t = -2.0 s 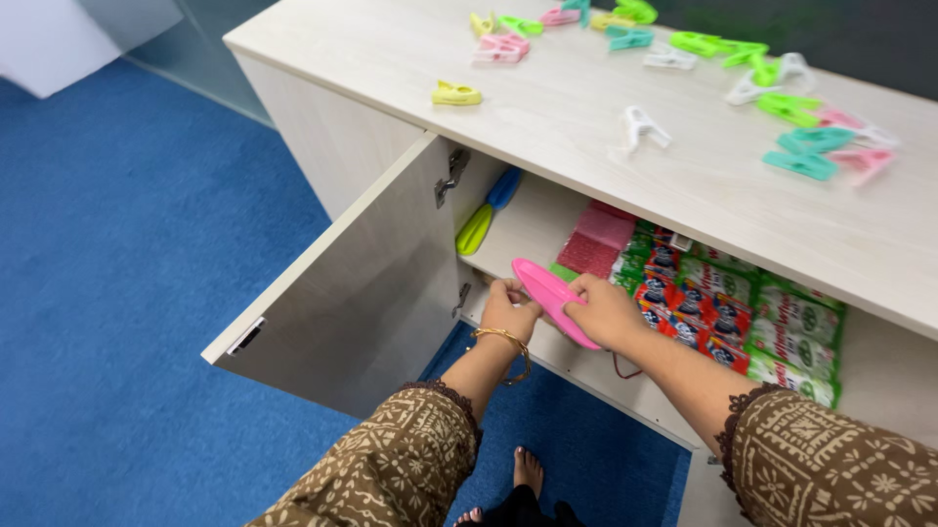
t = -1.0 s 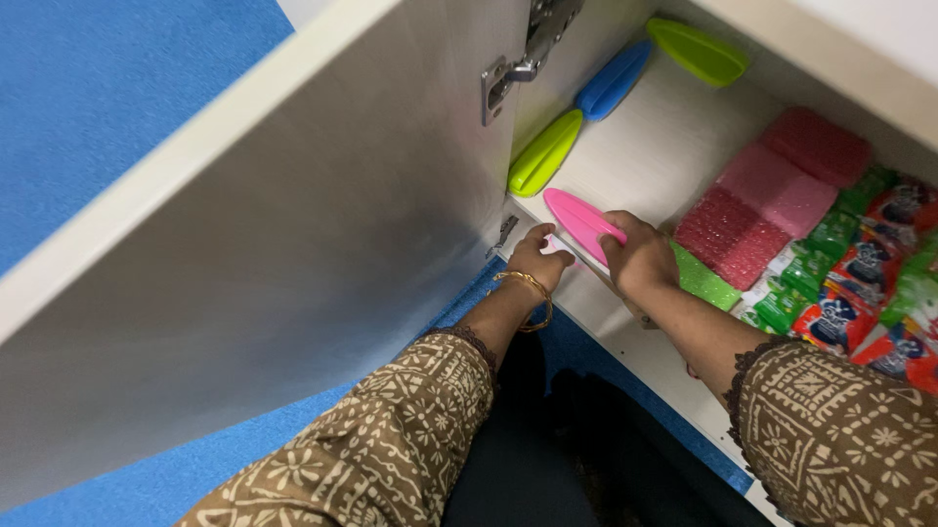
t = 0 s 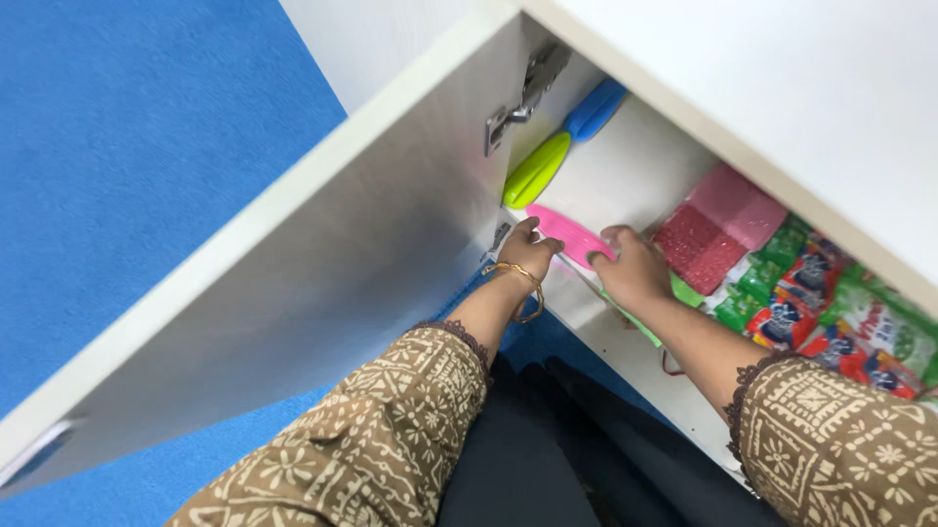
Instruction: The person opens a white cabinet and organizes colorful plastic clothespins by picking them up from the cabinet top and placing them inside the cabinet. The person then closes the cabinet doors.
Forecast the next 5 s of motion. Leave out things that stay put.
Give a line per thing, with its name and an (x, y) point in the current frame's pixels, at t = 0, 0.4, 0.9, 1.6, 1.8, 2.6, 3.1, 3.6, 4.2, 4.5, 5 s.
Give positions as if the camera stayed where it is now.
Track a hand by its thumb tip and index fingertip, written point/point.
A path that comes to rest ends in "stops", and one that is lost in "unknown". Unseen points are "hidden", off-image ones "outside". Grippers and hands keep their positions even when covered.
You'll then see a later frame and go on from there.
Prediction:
pink scrub brush: (570, 236) (571, 237) (568, 212) stops
left hand: (561, 243)/(535, 219) (588, 238)/(557, 210) (652, 299)/(617, 254) (739, 469)/(726, 396) outside/(829, 474) outside outside outside outside outside outside
right hand: (592, 256)/(606, 235) (604, 274)/(606, 264) (678, 327)/(653, 319) (788, 515)/(748, 481) outside outside outside outside outside outside outside

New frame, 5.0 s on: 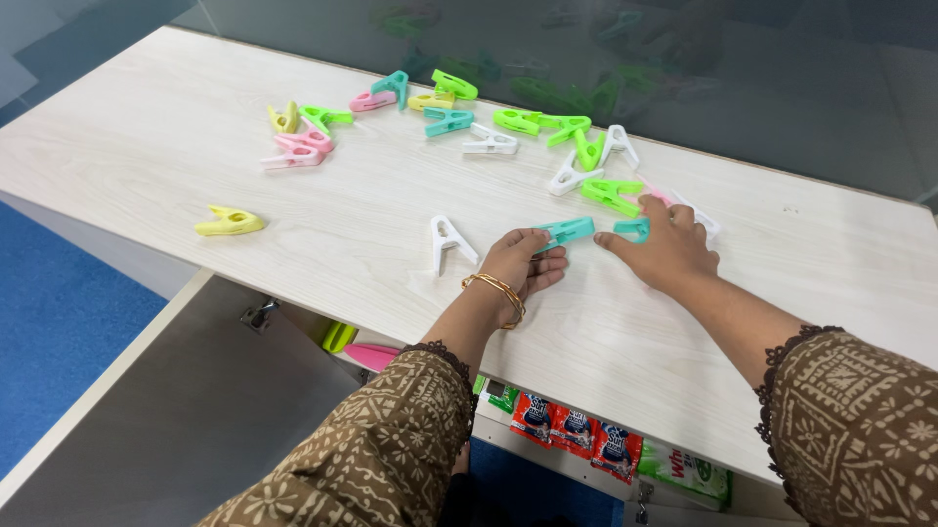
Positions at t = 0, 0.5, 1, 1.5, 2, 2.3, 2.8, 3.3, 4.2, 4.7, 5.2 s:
teal clothespin: (566, 233) (550, 230) (551, 229) (547, 229) (547, 226) (545, 228) (543, 232) (529, 235) (487, 261) (330, 330) (162, 512)
teal clothespin: (633, 230) (632, 245) (634, 254) (646, 260) (654, 252) (668, 251) (658, 241) (700, 222) (579, 220) (370, 352) outside
white clothespin: (702, 220) (702, 220) (702, 220) (702, 220) (702, 220) (702, 220) (696, 216) (690, 212) (564, 229) (328, 356) outside
lime green clothespin: (611, 195) (590, 223) (583, 232) stops
left hand: (546, 234)/(550, 238) (543, 241)/(550, 244) (545, 239)/(550, 242) (548, 243)/(547, 241) (549, 244)/(548, 241) (549, 244)/(545, 243) (547, 249)/(543, 247) (535, 256)/(524, 251) (458, 246)/(490, 249) (290, 332)/(344, 330) outside/(198, 512)
right hand: (597, 243)/(642, 203) (612, 254)/(643, 213) (609, 259)/(647, 228) (620, 269)/(658, 243) (638, 263)/(662, 241) (657, 254)/(698, 221) (658, 261)/(668, 225) (682, 237)/(704, 209) (564, 228)/(564, 213) (352, 380)/(352, 330) outside/(218, 517)

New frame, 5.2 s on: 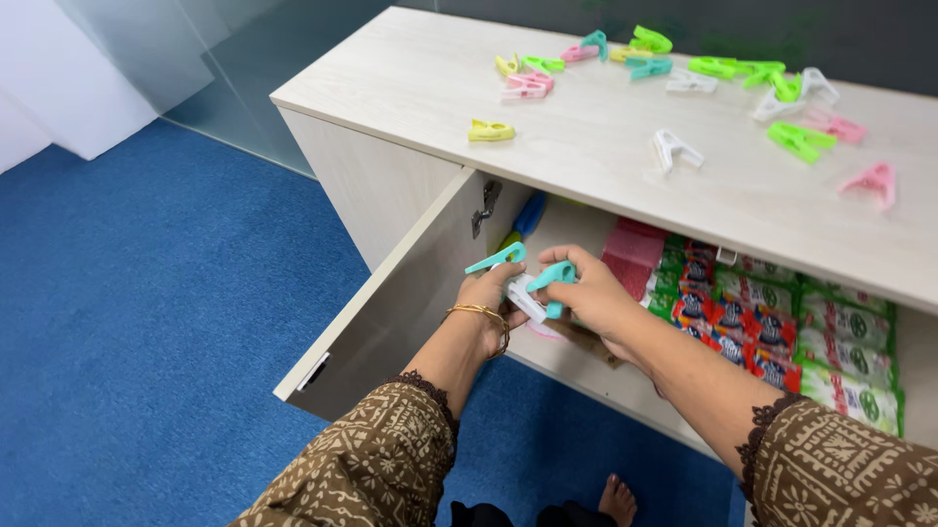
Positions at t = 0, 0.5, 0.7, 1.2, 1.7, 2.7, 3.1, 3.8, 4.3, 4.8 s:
teal clothespin: (498, 259) (506, 318) (509, 311) (514, 280) (531, 264) (545, 252) (546, 254) (530, 246) (530, 246) hidden
teal clothespin: (553, 283) (550, 371) (553, 375) (606, 329) (601, 300) (581, 279) (583, 269) (575, 275) stops
white clothespin: (526, 297) (512, 361) (515, 337) (569, 289) (569, 266) (544, 251) (544, 251) (544, 251) (544, 251) hidden
left hand: (522, 262)/(519, 267) (528, 321)/(530, 324) (524, 295)/(532, 317) (507, 271)/(514, 288) (527, 257)/(524, 267) (548, 264)/(542, 252) (552, 273)/(546, 270) (546, 282)/(542, 281) (541, 257)/(535, 260) (569, 197)/(567, 204)
right hand: (543, 295)/(544, 264) (522, 357)/(532, 337) (520, 347)/(526, 341) (576, 296)/(577, 306) (578, 274)/(581, 282) (581, 270)/(579, 255) (568, 281)/(565, 278) (585, 289)/(587, 280) (564, 271)/(564, 270) (586, 211)/(582, 213)

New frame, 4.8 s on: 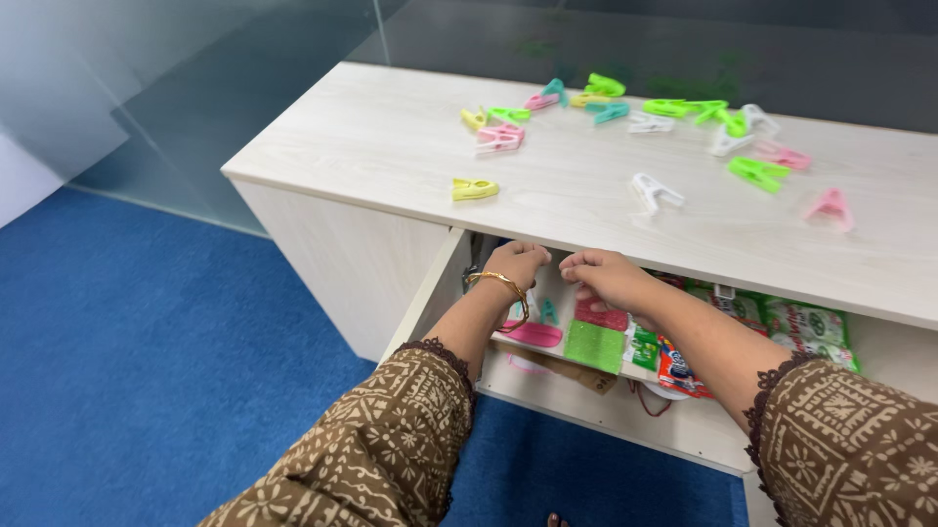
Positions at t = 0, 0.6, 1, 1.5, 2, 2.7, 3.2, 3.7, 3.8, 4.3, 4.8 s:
pink clothespin: (831, 208) (831, 208) (824, 213) (811, 160) (773, 158) (809, 154) (773, 122) (641, 217) (639, 278) (620, 395) (679, 426)
pink clothespin: (783, 155) (783, 155) (783, 155) (783, 155) (783, 155) (830, 124) (792, 94) (630, 204) (612, 233) (569, 335) (639, 387)
white clothespin: (655, 192) (655, 192) (635, 195) (666, 193) (696, 214) (683, 179) (635, 170) (552, 219) (533, 220) (511, 305) (576, 354)
left hand: (546, 257)/(544, 262) (672, 215)/(666, 209) (686, 197)/(651, 160) (703, 173)/(697, 131) (750, 209)/(730, 180) (737, 153)/(713, 162) (673, 138)/(682, 164) (585, 197)/(599, 207) (580, 217)/(585, 227) (564, 338)/(558, 329) (625, 379)/(618, 373)
right hand: (569, 274)/(563, 274) (760, 220)/(749, 212) (827, 206)/(879, 194) (820, 157)/(853, 122) (789, 155)/(806, 120) (840, 143)/(850, 129) (806, 108)/(820, 84) (653, 207)/(645, 175) (634, 236)/(619, 207) (595, 348)/(589, 336) (652, 378)/(646, 383)

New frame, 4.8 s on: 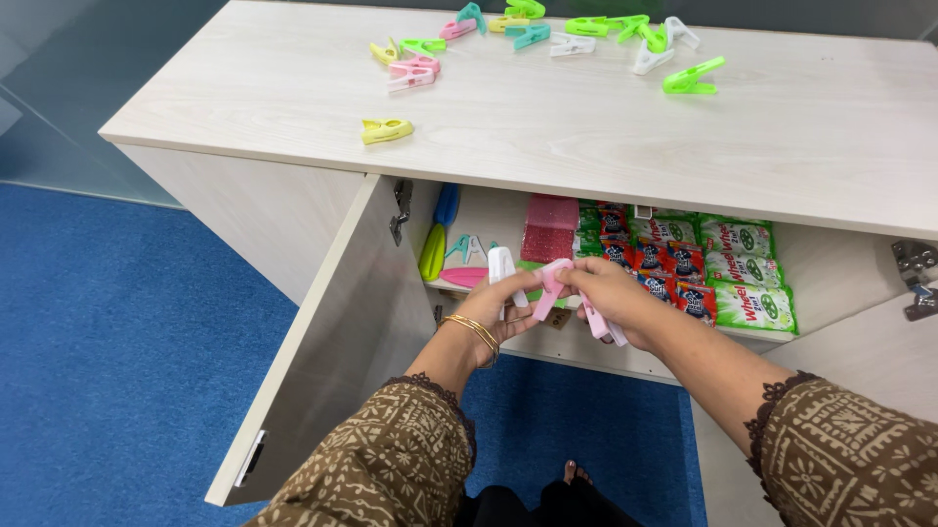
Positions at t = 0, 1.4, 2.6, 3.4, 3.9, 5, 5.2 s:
pink clothespin: (599, 318) (525, 257) (514, 225) (520, 227) (510, 209) hidden hidden
pink clothespin: (551, 284) (499, 233) (492, 222) (479, 229) stops
white clothespin: (504, 274) (457, 247) (466, 212) (470, 227) hidden (462, 221) (462, 221)
left hand: (534, 276)/(532, 275) (467, 249)/(463, 249) (466, 208)/(458, 208) (467, 218)/(463, 212) (483, 222)/(476, 218) (469, 237)/(467, 225) (466, 244)/(466, 235)
right hand: (561, 273)/(559, 281) (508, 238)/(508, 243) (495, 212)/(499, 216) (508, 204)/(511, 211) (513, 196)/(518, 187) (481, 248)/(484, 243) (484, 256)/(487, 251)

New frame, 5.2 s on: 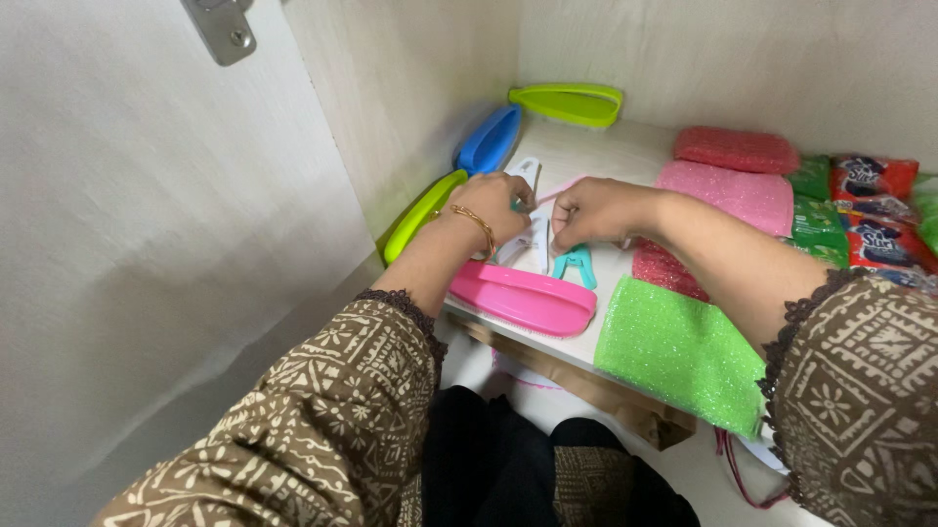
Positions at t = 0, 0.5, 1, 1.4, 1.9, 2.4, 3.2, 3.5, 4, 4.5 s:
teal clothespin: (494, 246) (494, 246) (494, 246) (494, 246) (500, 217) (506, 191) (485, 179) (478, 174) (478, 174) hidden
pink clothespin: hidden hidden (597, 224) (593, 205) (587, 179) (609, 180) hidden hidden hidden hidden
left hand: (524, 222)/(527, 207) (511, 216)/(523, 212) (546, 219)/(545, 182) (556, 217)/(546, 184) (548, 214)/(534, 169) (528, 201)/(520, 176) outside/(507, 4) unknown
right hand: (556, 252)/(565, 245) (547, 247)/(543, 233) (602, 213)/(607, 209) (583, 217)/(575, 191) (557, 222)/(576, 184) (583, 237)/(595, 209) outside/(769, 29) unknown

